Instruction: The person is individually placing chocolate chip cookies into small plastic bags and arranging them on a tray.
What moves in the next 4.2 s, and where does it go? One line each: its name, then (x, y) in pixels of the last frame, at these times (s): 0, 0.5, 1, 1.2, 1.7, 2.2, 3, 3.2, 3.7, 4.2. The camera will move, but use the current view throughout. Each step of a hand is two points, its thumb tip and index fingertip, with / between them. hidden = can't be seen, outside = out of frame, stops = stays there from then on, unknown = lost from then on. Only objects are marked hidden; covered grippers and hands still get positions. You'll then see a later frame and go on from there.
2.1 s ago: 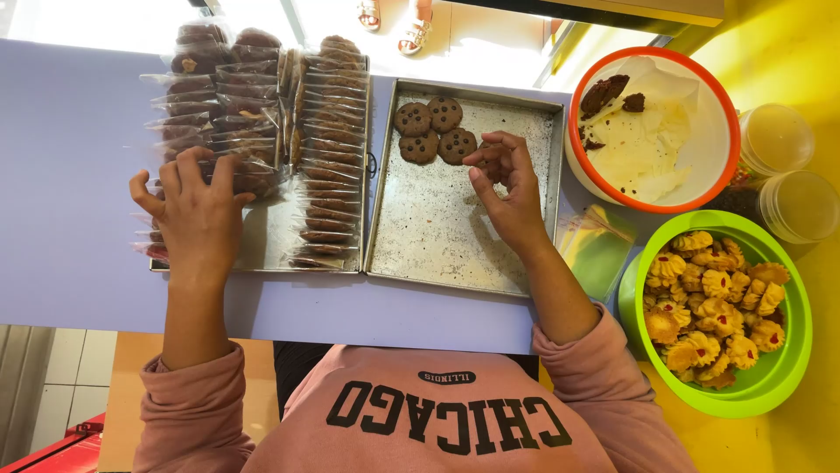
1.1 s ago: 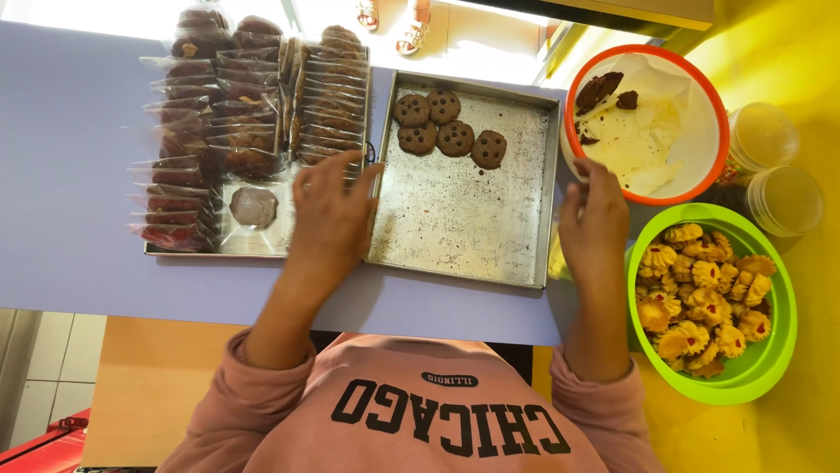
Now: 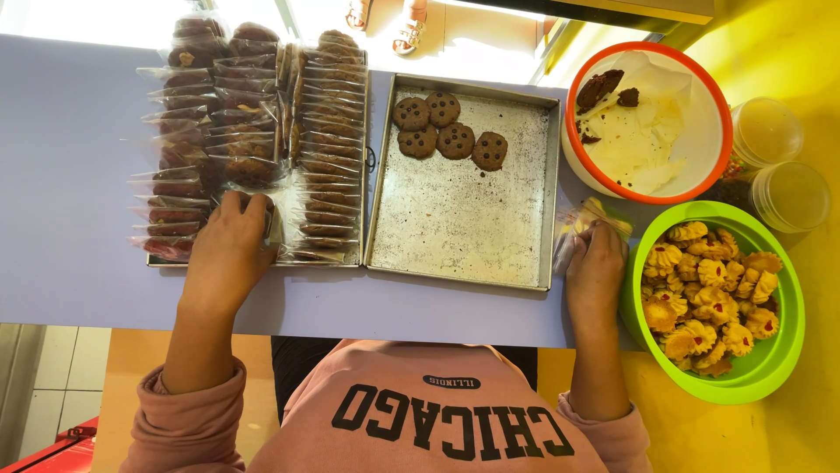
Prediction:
small clear plastic bag: (575, 236) (575, 233) (586, 238) (581, 213) (444, 108) (439, 121) (448, 128) (459, 142) (458, 120) (457, 147)
left hand: (270, 255)/(263, 217) (270, 255)/(264, 209) (252, 250)/(262, 200) (315, 213)/(308, 167) (446, 129)/(474, 111) (450, 143)/(461, 141) (457, 152)/(420, 110) (457, 152)/(445, 130) (421, 138)/(420, 136) (448, 146)/(446, 145)
right hand: (578, 242)/(584, 243) (599, 233)/(603, 217) (621, 252)/(617, 251) (612, 233)/(613, 235) (450, 154)/(454, 148) (467, 145)/(488, 119) (461, 144)/(470, 139) (477, 135)/(484, 136) (448, 152)/(477, 115) (463, 140)/(469, 141)

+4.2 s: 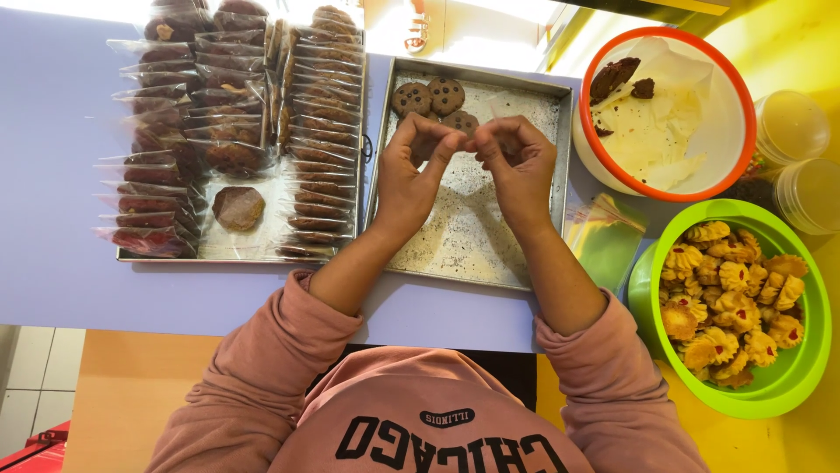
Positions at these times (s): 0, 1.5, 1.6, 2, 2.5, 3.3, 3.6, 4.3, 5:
chocolate chip cookie: (499, 140) (499, 140) (499, 140) (499, 140) (499, 140) (494, 143) (515, 114) (483, 135) (476, 140)
small clear plastic bag: (466, 137) (465, 140) (465, 140) (460, 135) (433, 114) (450, 128) (465, 139) (460, 146) (461, 146)
left hand: (457, 135)/(454, 134) (456, 144)/(469, 129) (464, 153)/(469, 123) (471, 156)/(463, 123) (432, 120)/(411, 103) (455, 134)/(429, 109) (472, 151)/(449, 118) (476, 161)/(457, 129) (475, 159)/(455, 119)
right hand: (473, 129)/(479, 131) (469, 130)/(461, 139) (468, 133)/(464, 133) (470, 128)/(477, 127) (482, 141)/(484, 109) (486, 148)/(503, 104) (508, 122)/(539, 92) (486, 138)/(521, 93) (479, 135)/(494, 114)

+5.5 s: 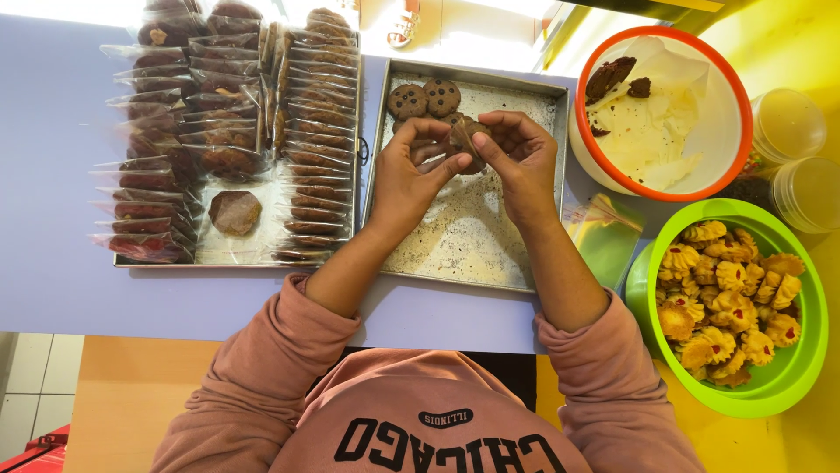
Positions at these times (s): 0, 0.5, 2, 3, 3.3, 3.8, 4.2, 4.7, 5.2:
small clear plastic bag: (457, 148) (456, 150) (459, 136) (459, 140) (460, 140) (463, 142) (465, 137) (465, 138) (461, 130)
left hand: (473, 158)/(447, 129) (462, 142)/(446, 118) (444, 129)/(445, 131) (439, 139)/(427, 164) (436, 142)/(425, 164) (438, 148)/(458, 149) (449, 159)/(466, 142) (460, 147)/(459, 134) (461, 145)/(417, 92)
right hand: (470, 136)/(480, 117) (480, 127)/(471, 124) (477, 126)/(480, 141) (488, 148)/(496, 173) (487, 153)/(493, 174) (487, 154)/(494, 172) (493, 147)/(505, 155) (500, 127)/(477, 132) (462, 143)/(467, 132)

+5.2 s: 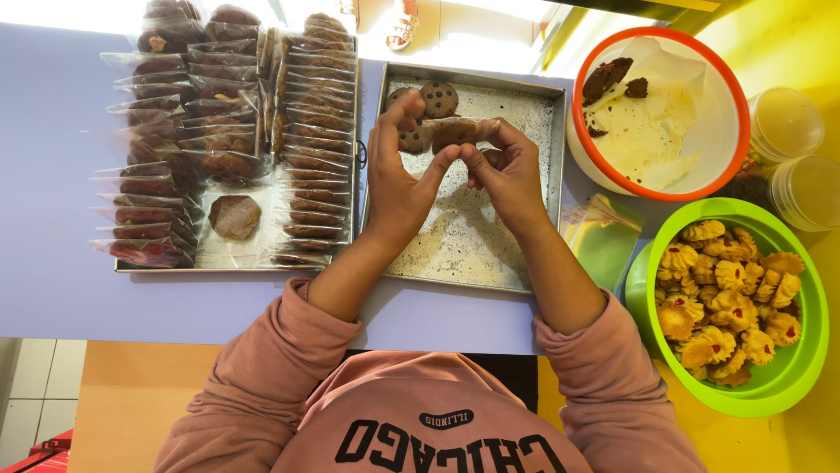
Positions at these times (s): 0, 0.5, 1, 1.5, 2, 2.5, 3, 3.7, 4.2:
chocolate chip cookie: (454, 134) (459, 140) (291, 152) (227, 174) (219, 199) stops
small clear plastic bag: (457, 133) (465, 139) (301, 150) (229, 174) (220, 199) stops
small clear plastic bag: hidden hidden hidden hidden hidden hidden (579, 241) (587, 216) (446, 139)
left hand: (458, 148)/(412, 96) (451, 153)/(457, 126) (288, 160)/(292, 143) (201, 181)/(210, 169) (198, 188)/(186, 116) (421, 180)/(456, 152) (461, 199)/(481, 192) (492, 213)/(498, 205) (427, 140)/(454, 125)
right hand: (459, 145)/(464, 135) (453, 150)/(459, 136) (495, 129)/(492, 112) (484, 131)/(488, 111) (480, 133)/(489, 113) (559, 178)/(560, 156) (579, 254)/(587, 241) (599, 238)/(597, 235) (455, 155)/(460, 135)

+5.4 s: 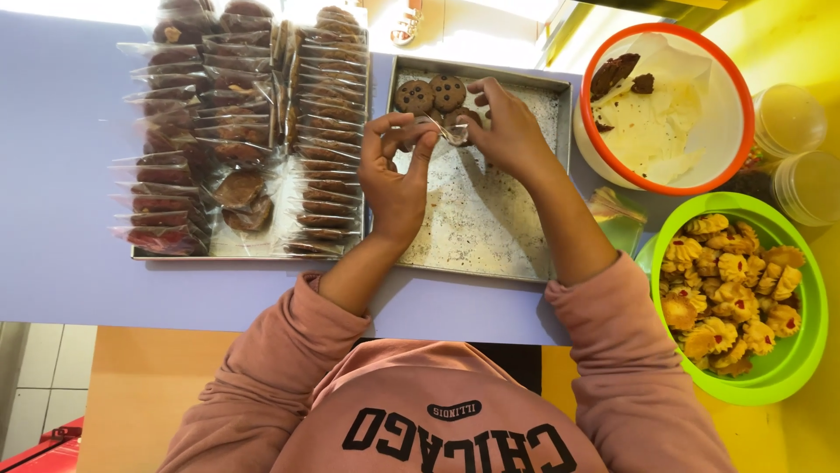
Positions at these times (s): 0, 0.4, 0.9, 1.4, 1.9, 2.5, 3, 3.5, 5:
chocolate chip cookie: (448, 92) (436, 86) (438, 88) (472, 96) (510, 114) (516, 125) (499, 150) (484, 165) (480, 155)
small clear plastic bag: (449, 130) (450, 138) (454, 136) (453, 134) (458, 152) (486, 173) (484, 175) (481, 178) (478, 154)
left hand: (436, 132)/(410, 120) (442, 135)/(419, 123) (443, 136)/(421, 125) (443, 135)/(426, 124) (459, 144)/(453, 139) (484, 164)/(482, 170) (474, 152)/(469, 161) (476, 158)/(461, 132) (482, 153)/(463, 128)
right hand: (459, 121)/(467, 93) (430, 106)/(441, 79) (434, 103)/(440, 75) (454, 99)/(460, 95) (523, 116)/(550, 108) (534, 127)/(561, 113) (515, 142)/(542, 111) (497, 158)/(514, 126) (504, 145)/(499, 143)

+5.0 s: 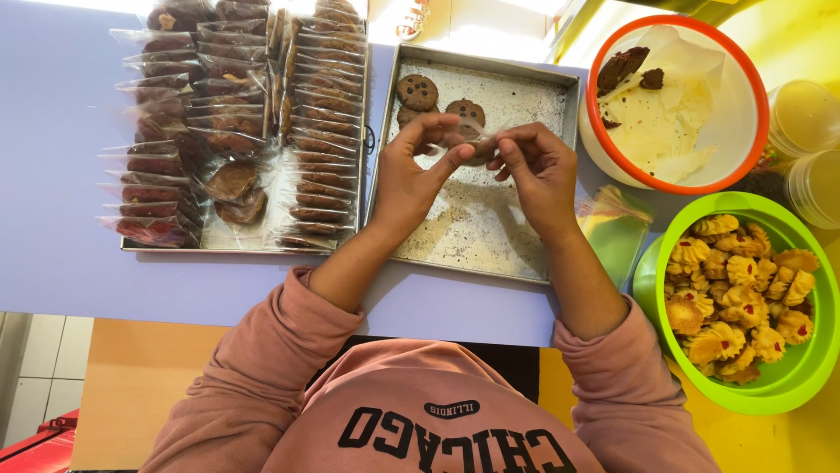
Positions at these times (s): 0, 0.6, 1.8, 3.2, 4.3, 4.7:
chocolate chip cookie: (474, 148) (459, 134) (485, 138) (489, 142) stops
small clear plastic bag: (474, 148) (467, 131) (483, 135) (488, 142) stops
left hand: (477, 147)/(458, 121) (449, 129)/(445, 134) (458, 138)/(454, 151) (456, 153)/(447, 165) (459, 141)/(473, 138) (466, 161)/(485, 143)
right hand: (501, 139)/(496, 137) (514, 154)/(505, 122) (510, 136)/(509, 153) (508, 154)/(514, 171) (511, 155)/(517, 172) (517, 149)/(526, 166)

